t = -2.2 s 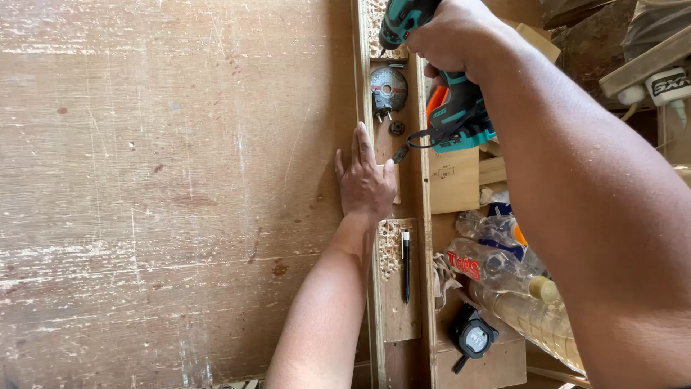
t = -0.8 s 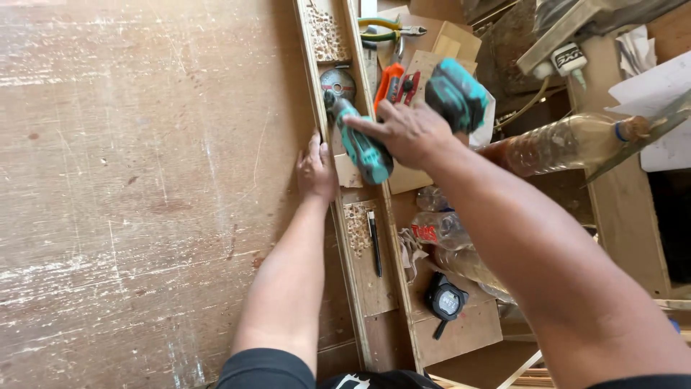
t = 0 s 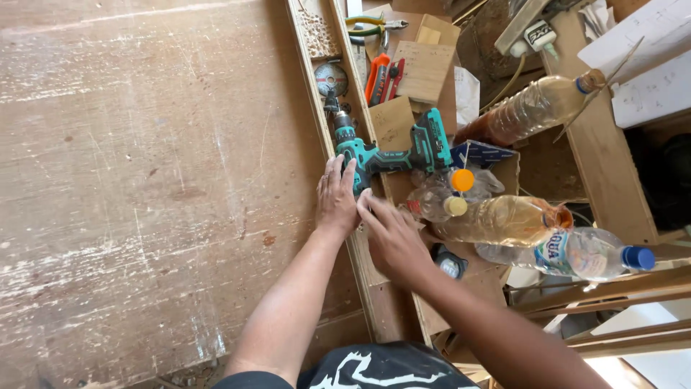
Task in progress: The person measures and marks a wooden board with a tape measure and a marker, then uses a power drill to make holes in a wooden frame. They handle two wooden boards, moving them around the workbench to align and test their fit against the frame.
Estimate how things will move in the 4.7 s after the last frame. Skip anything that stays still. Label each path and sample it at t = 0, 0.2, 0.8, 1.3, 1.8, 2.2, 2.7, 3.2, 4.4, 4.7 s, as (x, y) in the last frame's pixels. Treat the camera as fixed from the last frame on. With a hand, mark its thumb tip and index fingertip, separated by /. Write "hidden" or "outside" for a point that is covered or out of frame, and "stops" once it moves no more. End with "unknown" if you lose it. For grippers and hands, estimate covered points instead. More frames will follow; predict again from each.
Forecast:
black tape measure with green blade: (448, 264) (448, 264) (343, 302) outside outside outside outside outside outside outside
left hand: (367, 190)/(351, 159) (368, 202)/(351, 170) (347, 315)/(352, 293) outside outside outside outside outside outside outside
right hand: (376, 239)/(363, 209) (428, 296)/(438, 265) (336, 329)/(349, 282) (94, 375)/(88, 355) (87, 253)/(92, 259) (80, 186)/(73, 198) (43, 170)/(35, 180) outside (34, 175)/(29, 182) (28, 177)/(24, 183)

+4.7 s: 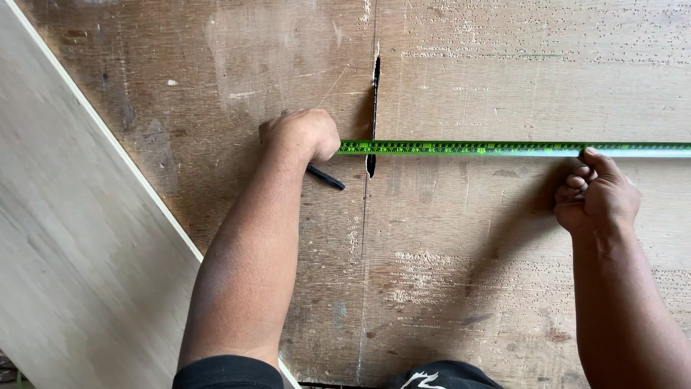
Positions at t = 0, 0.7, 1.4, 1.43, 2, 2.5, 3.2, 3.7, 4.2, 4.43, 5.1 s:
black tape measure with green blade: (316, 147) (319, 151) (330, 154) (340, 151) (412, 154) (531, 248) (638, 291) outside (574, 292) (472, 271) (469, 255)
left hand: (314, 153)/(317, 153) (319, 154)/(320, 156) (350, 163)/(353, 128) (352, 163)/(356, 128) (446, 167)/(443, 117) (544, 221)/(540, 204) (620, 270)/(616, 261) outside (616, 315)/(612, 265) (500, 271)/(491, 253) (496, 252)/(490, 243)
right hand: (591, 149)/(590, 158) (601, 147)/(598, 154) (569, 155)/(568, 163) (563, 155)/(564, 165) (509, 152)/(504, 164) (542, 258)/(539, 221) (639, 333)/(657, 274) (661, 335)/(638, 309) outside outside outside

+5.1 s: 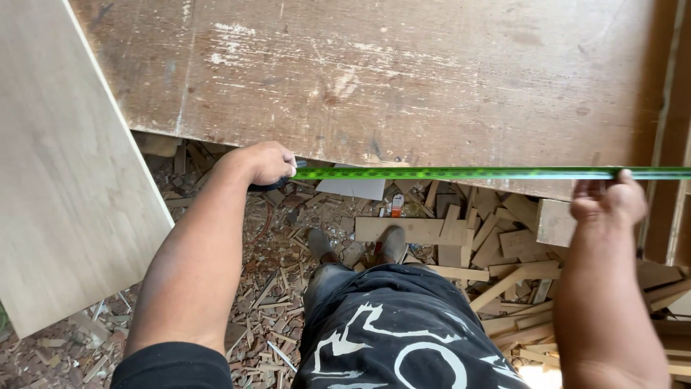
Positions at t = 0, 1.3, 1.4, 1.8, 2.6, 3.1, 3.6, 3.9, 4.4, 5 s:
black tape measure with green blade: (270, 178) (298, 168) (291, 167) (294, 164) (295, 169) (298, 170) (303, 174) (300, 175) (295, 177) (290, 170)
left hand: (290, 174)/(293, 173) (307, 163)/(314, 168) (306, 162)/(314, 164) (305, 160)/(314, 161) (303, 160)/(306, 168) (317, 163)/(318, 165) (336, 170)/(315, 169) (331, 168)/(316, 172) (324, 170)/(311, 171) (314, 165)/(308, 164)
right hand: (625, 178)/(612, 172) (454, 166)/(449, 171) (465, 165)/(461, 173) (494, 163)/(491, 171) (504, 162)/(502, 169) (506, 165)/(504, 174) (496, 170)/(493, 177) (494, 168)/(491, 175) (487, 171)/(485, 178) (489, 176)/(485, 183)

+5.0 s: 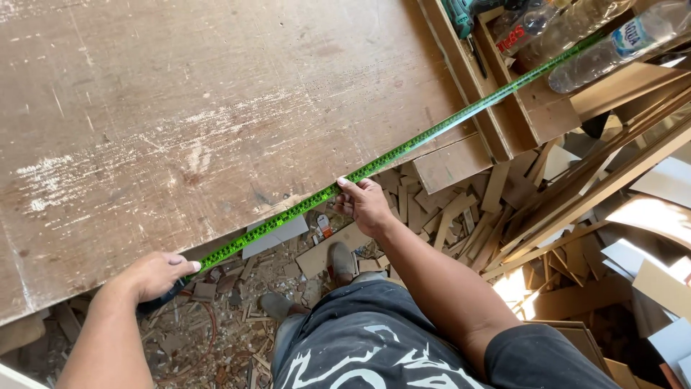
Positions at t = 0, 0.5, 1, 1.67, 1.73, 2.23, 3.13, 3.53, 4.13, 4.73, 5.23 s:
black tape measure with green blade: (160, 294) (115, 337) (292, 236) (453, 127) (459, 121) (486, 99) stops
left hand: (193, 265)/(189, 265) (158, 323)/(159, 306) (310, 242)/(308, 212) (334, 177)/(312, 166) (309, 183)/(284, 174) (182, 249)/(142, 238) outside outside outside outside outside
right hand: (342, 180)/(344, 186) (355, 171)/(347, 181) (327, 211)/(314, 213) (435, 130)/(471, 116) (443, 122)/(477, 111) (413, 122)/(451, 103) (134, 341)/(130, 300) (157, 331)/(158, 321) (160, 326)/(156, 310) (123, 295)/(79, 296) (115, 280)/(79, 275)

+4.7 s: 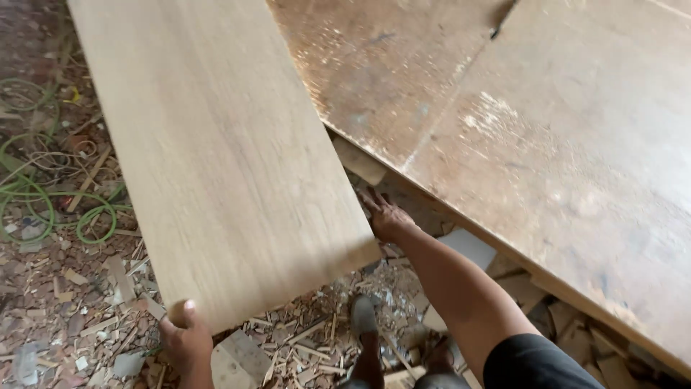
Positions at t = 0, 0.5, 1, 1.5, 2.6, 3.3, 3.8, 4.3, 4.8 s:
long pale plywood board: (211, 124) (215, 112) (218, 113) (296, 125) (673, 296) (628, 227) (644, 225) (639, 220) (662, 222)
left hand: (188, 303)/(168, 317) (185, 295)/(162, 308) (189, 286)/(169, 297) (393, 328)/(377, 321) (449, 274)/(438, 271) (437, 232)/(429, 239) (455, 237)/(439, 237) (461, 232)/(433, 239) (466, 287)/(473, 253)
right hand: (375, 221)/(362, 190) (377, 204)/(370, 177) (383, 219)/(385, 196) (415, 337)/(396, 337) outside outside/(643, 372) outside/(644, 366) outside/(645, 359) outside/(648, 359)

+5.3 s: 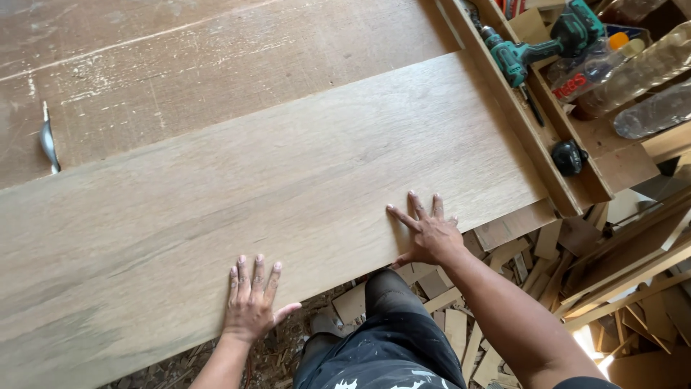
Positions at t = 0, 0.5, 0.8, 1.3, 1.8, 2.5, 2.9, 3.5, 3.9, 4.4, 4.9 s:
long pale plywood board: (232, 211) (207, 221) (205, 220) (203, 220) (200, 218) (197, 215) (202, 213) (204, 206) (222, 194) (224, 190) (227, 188)
left hand: (298, 309)/(278, 262) (302, 296)/(280, 252) (302, 293)/(282, 250) (301, 292)/(281, 249) (300, 291)/(279, 248) (300, 289)/(280, 245) (299, 287)/(280, 242) (304, 282)/(283, 236) (303, 280)/(285, 233) (304, 278)/(286, 230) (303, 273)/(285, 226)
right hand: (393, 272)/(388, 207) (396, 260)/(390, 199) (395, 258)/(391, 199) (395, 260)/(391, 199) (393, 258)/(391, 198) (393, 259)/(392, 197) (394, 260)/(393, 197) (399, 244)/(394, 185) stops

